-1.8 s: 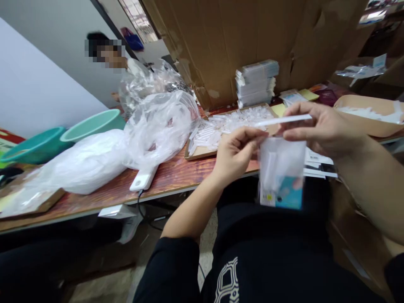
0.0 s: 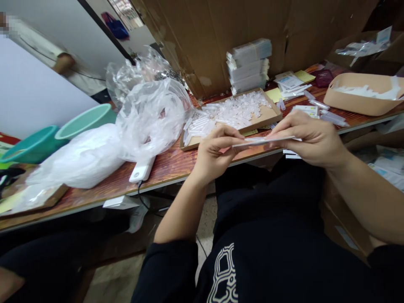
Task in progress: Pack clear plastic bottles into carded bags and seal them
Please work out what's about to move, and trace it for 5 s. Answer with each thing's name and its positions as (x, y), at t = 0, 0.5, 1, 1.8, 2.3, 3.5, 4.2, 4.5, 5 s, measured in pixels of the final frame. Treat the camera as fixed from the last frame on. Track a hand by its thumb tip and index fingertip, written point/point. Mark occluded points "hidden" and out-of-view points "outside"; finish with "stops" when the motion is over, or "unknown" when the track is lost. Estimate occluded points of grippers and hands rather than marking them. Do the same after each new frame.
clear bag with printed card: (265, 143) (255, 151) (254, 148) (253, 146) (259, 146) (258, 154) (258, 155) (256, 154) (254, 154)
white adhesive liner strip: (264, 141) (263, 171) (261, 172) (270, 157) hidden hidden hidden hidden hidden
left hand: (248, 147)/(250, 145) (247, 167)/(244, 166) (257, 166)/(253, 170) (250, 161)/(248, 166) (251, 158)/(252, 161) (249, 168)/(250, 167) (256, 173)/(252, 176) (254, 170)/(249, 175) (254, 168)/(244, 177)
right hand: (272, 141)/(265, 144) (267, 158)/(265, 164) (260, 171)/(260, 171) (279, 154)/(279, 156) unknown

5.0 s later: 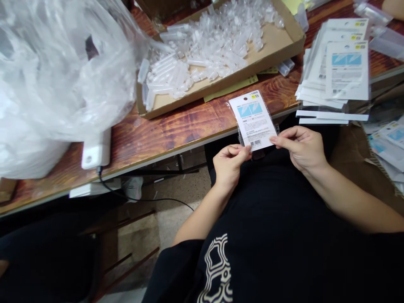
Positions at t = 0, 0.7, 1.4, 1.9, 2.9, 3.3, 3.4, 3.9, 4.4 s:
clear bag with printed card: (254, 122) (255, 121) (323, 128) hidden (358, 237) (366, 240) (368, 219) outside outside
left hand: (254, 145)/(239, 157) (257, 143)/(240, 156) (299, 153)/(295, 114) unknown
right hand: (268, 138)/(279, 140) (269, 142)/(262, 126) (329, 140)/(324, 119) unknown

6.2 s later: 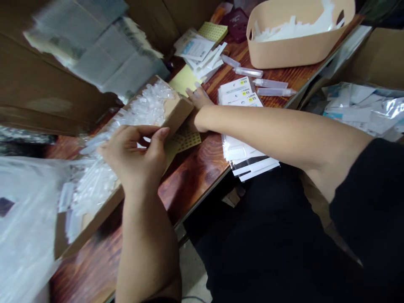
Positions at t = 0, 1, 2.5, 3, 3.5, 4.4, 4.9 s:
clear bag with printed card: (246, 103) (246, 103) hidden hidden (238, 94) (233, 110) (228, 103)
small clear plastic bottles: hidden hidden hidden (65, 135) (163, 129) (239, 137) (239, 129)
left hand: (163, 131)/(160, 134) (244, 166)/(245, 162) unknown

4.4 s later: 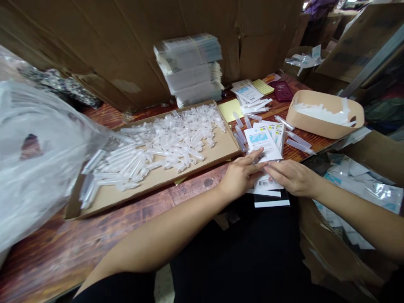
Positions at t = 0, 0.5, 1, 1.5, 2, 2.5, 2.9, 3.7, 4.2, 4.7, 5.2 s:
clear bag with printed card: (263, 146) (266, 142) (265, 143) (268, 143) (219, 128) (213, 146) (216, 144) stops
clear bag with printed card: hidden hidden hidden hidden (272, 134) (272, 134) (272, 134) (272, 134) (269, 142) (267, 149) (267, 145)
small clear plastic bottles: hidden hidden hidden hidden hidden hidden (248, 144) (240, 142) (211, 150) (257, 156) (292, 161)
left hand: (263, 171)/(270, 164) (262, 170)/(268, 159) (266, 173)/(266, 161) (261, 159)/(267, 163) (219, 143)/(230, 130) (213, 156)/(224, 151) (161, 149)/(163, 141) (169, 151)/(169, 147) (213, 155)/(191, 119) (262, 188)/(264, 188) (264, 171)/(262, 173)
right hand: (273, 178)/(264, 172) (271, 169)/(268, 146) (275, 170)/(267, 150) (276, 157)/(271, 157) (230, 134)/(226, 139) (243, 155)/(241, 148) (245, 150)/(241, 146) (235, 145)/(233, 140) unknown

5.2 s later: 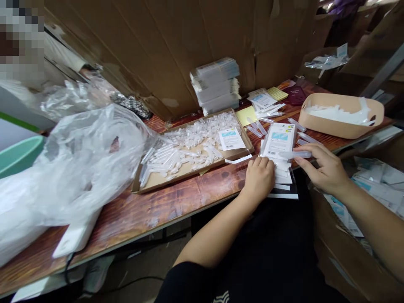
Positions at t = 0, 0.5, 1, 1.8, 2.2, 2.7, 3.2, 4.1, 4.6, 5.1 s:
clear bag with printed card: (278, 144) (277, 145) (277, 142) (275, 142) (276, 138) (264, 115) (224, 126) stops
small clear plastic bottles: (295, 155) (288, 171) hidden hidden hidden hidden hidden hidden hidden hidden
small clear plastic bottles: hidden hidden hidden hidden hidden hidden (244, 124) (208, 150) stops
left hand: (272, 166)/(272, 168) (272, 167)/(271, 163) (277, 168)/(274, 165) (277, 165)/(273, 167) (273, 154)/(274, 155) (263, 132)/(261, 126) (265, 170)/(265, 171) (267, 164)/(276, 156) unknown
right hand: (297, 157)/(293, 152) (294, 180)/(284, 170) (279, 163)/(269, 152) (283, 162)/(278, 150) (282, 155)/(279, 151) (270, 124)/(268, 126) (237, 125)/(236, 126) (212, 152)/(214, 155) (206, 157)/(214, 154) (204, 155)/(214, 151)

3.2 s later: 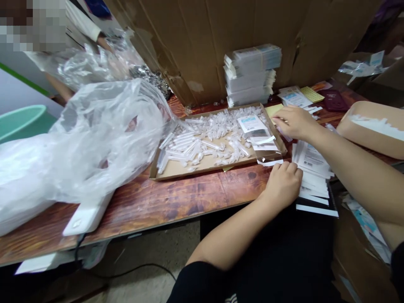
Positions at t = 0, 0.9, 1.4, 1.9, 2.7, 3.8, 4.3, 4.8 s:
clear bag with printed card: (312, 157) (312, 157) (312, 157) (312, 157) (312, 157) (322, 145) (326, 155) (324, 153)
small clear plastic bottles: (280, 123) (237, 144) (237, 146) (234, 145) (231, 132) hidden (323, 178) hidden
left hand: (298, 176)/(296, 177) (305, 171)/(312, 163) unknown
right hand: (272, 123)/(268, 124) (242, 148)/(242, 151) (233, 152)/(240, 150) (230, 149)/(239, 146) (237, 137)/(234, 133) (318, 170)/(311, 164) (342, 188)/(330, 162) (335, 171)/(326, 166)

